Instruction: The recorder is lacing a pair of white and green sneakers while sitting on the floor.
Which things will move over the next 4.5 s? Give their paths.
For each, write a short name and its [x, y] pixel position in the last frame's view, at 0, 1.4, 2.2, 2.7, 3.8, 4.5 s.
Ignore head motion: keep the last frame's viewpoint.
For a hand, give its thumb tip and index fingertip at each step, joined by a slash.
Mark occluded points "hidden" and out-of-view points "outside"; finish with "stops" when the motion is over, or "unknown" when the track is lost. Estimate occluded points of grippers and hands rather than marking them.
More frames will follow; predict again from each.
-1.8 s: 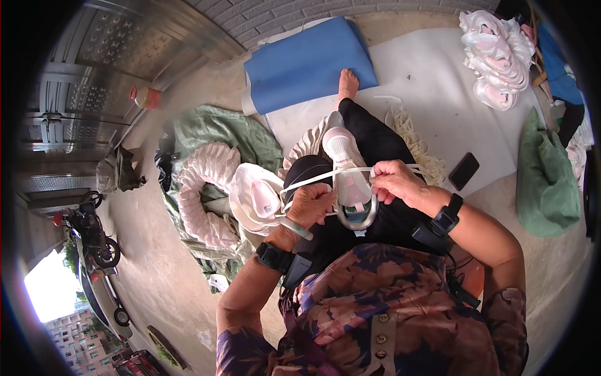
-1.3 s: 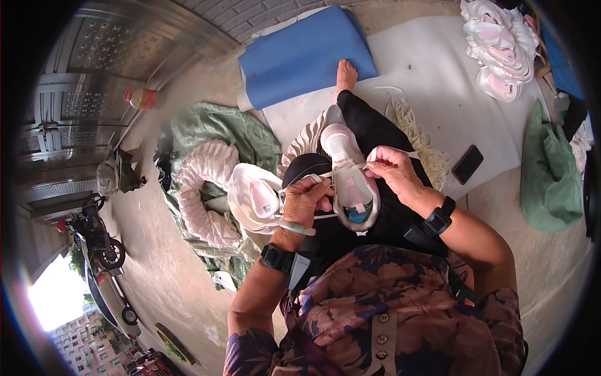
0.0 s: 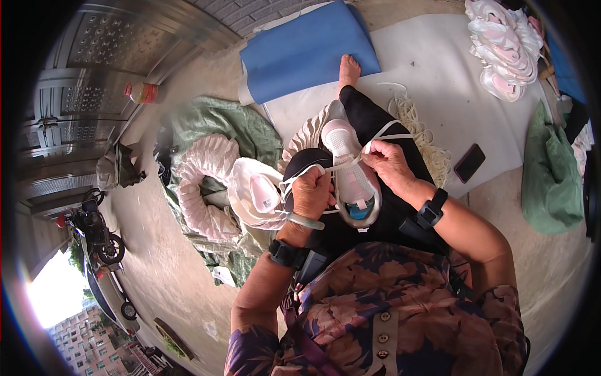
white and pink sneaker upper: [351, 174] [355, 175] [355, 176] [366, 168] [373, 154] [366, 154]
white flat shoelace: [347, 164] [350, 165] [349, 165] [360, 155] [337, 142] [357, 146]
left hand: [330, 173]/[331, 183] [336, 173]/[338, 172] [336, 173]/[339, 172] [356, 168]/[351, 166] [356, 161]/[354, 159] [349, 155]/[343, 150]
right hand: [362, 158]/[366, 158] [374, 154]/[374, 153] [369, 156]/[372, 156] [375, 162]/[379, 153] [384, 149]/[380, 140] [377, 152]/[378, 145]

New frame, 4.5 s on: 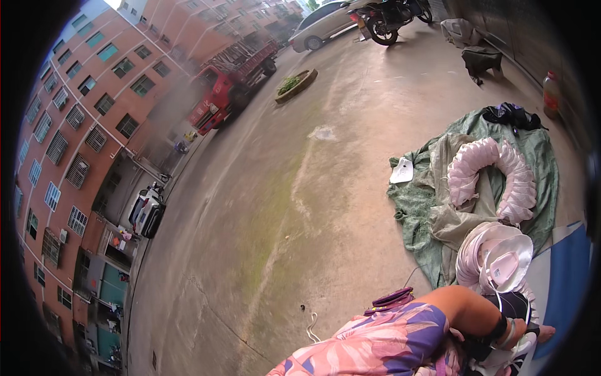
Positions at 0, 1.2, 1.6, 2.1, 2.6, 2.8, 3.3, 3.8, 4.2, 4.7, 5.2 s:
white and pink sneaker upper: [507, 357] [500, 355] [499, 355] [495, 359] [498, 362] [509, 356] [517, 355] [518, 353] [509, 355] [501, 352] [501, 353]
white flat shoelace: [515, 352] [511, 351] [511, 350] [520, 344] [516, 349] [517, 348] [512, 356] [506, 363] [501, 369] [506, 356] [507, 356]
left hand: [513, 347]/[517, 342] [510, 342]/[508, 341] [510, 343]/[508, 342] [507, 350]/[508, 347] [501, 358]/[507, 351] [501, 358]/[503, 354] [503, 359]/[506, 356] [504, 360]/[507, 355] [501, 353]/[504, 350] [509, 341]/[517, 335] [514, 345]/[516, 343]
right hand: [504, 365]/[507, 365] [495, 364]/[508, 355] [496, 364]/[509, 355] [498, 364]/[508, 357] [508, 359]/[513, 353] [510, 356]/[514, 351] [507, 357]/[512, 355] [505, 361]/[508, 361] outside outside [494, 367]/[504, 364]

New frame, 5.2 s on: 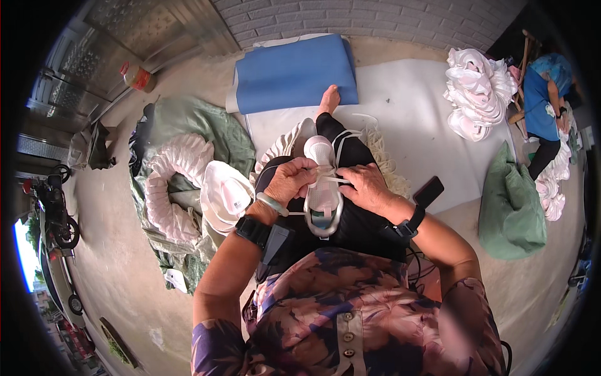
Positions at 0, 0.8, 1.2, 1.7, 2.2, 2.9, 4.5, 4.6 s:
white flat shoelace: [328, 176] [332, 180] [325, 177] [335, 173] [337, 162] [316, 182] stops
left hand: [312, 173]/[313, 167] [320, 185]/[318, 172] [311, 183]/[307, 172] [328, 183]/[326, 175] [329, 184]/[327, 177] [190, 256]/[187, 254] [259, 223]/[257, 224] [256, 224]/[255, 224]
right hand: [342, 188]/[340, 174] [395, 205]/[400, 204] [345, 190]/[350, 166] [340, 190]/[341, 181] [342, 186]/[339, 173] [346, 170]/[348, 162] [336, 175]/[339, 177] [336, 174]/[339, 177]

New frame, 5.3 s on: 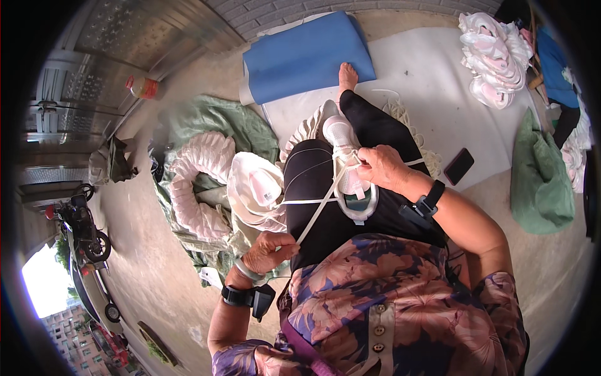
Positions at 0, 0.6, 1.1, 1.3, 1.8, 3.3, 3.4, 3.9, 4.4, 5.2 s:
white and pink sneaker upper: [350, 172] [350, 170] [350, 170] [348, 168] [349, 171] [353, 164] [353, 164] [357, 152] [349, 169] [347, 168]
white flat shoelace: [346, 164] [347, 164] [351, 164] [344, 161] [346, 159] [349, 151] [348, 152] [355, 146] [346, 160] [345, 157]
left hand: [295, 246]/[293, 250] [288, 234]/[290, 238] [271, 241]/[273, 249] [274, 236]/[276, 242] [243, 210]/[242, 208] [299, 219]/[299, 217] [328, 200]/[328, 197] [365, 171]/[359, 168] [337, 175]/[338, 184] [326, 175]/[329, 179]
right hand: [360, 168]/[365, 162] [364, 171]/[360, 152] [368, 172]/[369, 166] [361, 172]/[363, 166] [394, 161]/[397, 158] [450, 155]/[452, 160] [433, 158]/[436, 164] [384, 161]/[387, 161] [371, 155]/[371, 155] [363, 156]/[367, 160]

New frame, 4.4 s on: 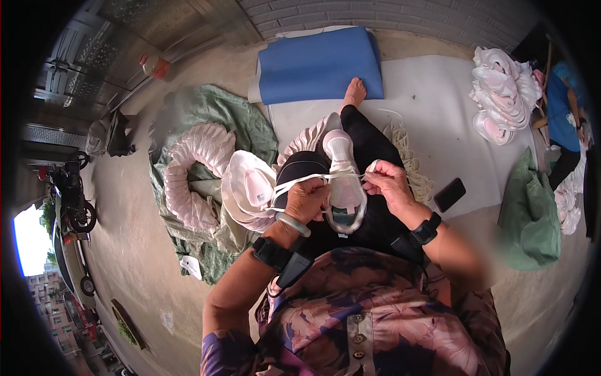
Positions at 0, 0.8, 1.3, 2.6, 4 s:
left hand: [331, 188]/[332, 196] [321, 186]/[323, 190] [315, 183]/[315, 192] [321, 191]/[320, 199] [334, 178]/[331, 180]
right hand: [367, 173]/[367, 173] [359, 172]/[362, 177] [358, 172]/[365, 179] [355, 177]/[359, 174] [373, 182]/[373, 178]

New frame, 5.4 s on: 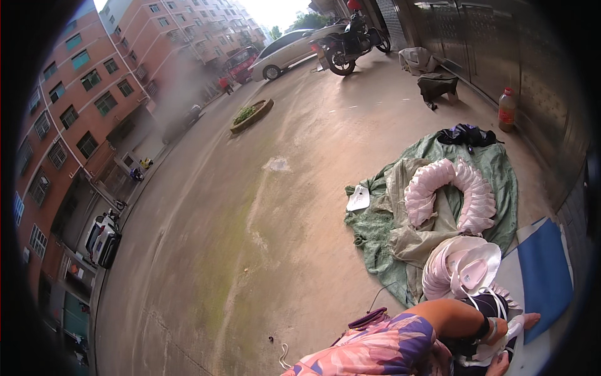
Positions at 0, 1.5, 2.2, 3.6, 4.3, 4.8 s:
white flat shoelace: [499, 315] [496, 353] [499, 342] [488, 348] [501, 340] [496, 342]
left hand: [495, 339]/[496, 335] [499, 341]/[498, 342] [505, 325]/[506, 326] [493, 335]/[495, 333] unknown
right hand: [498, 353]/[501, 351] outside [486, 368]/[495, 360] outside [488, 358]/[497, 355] [486, 355]/[491, 357]

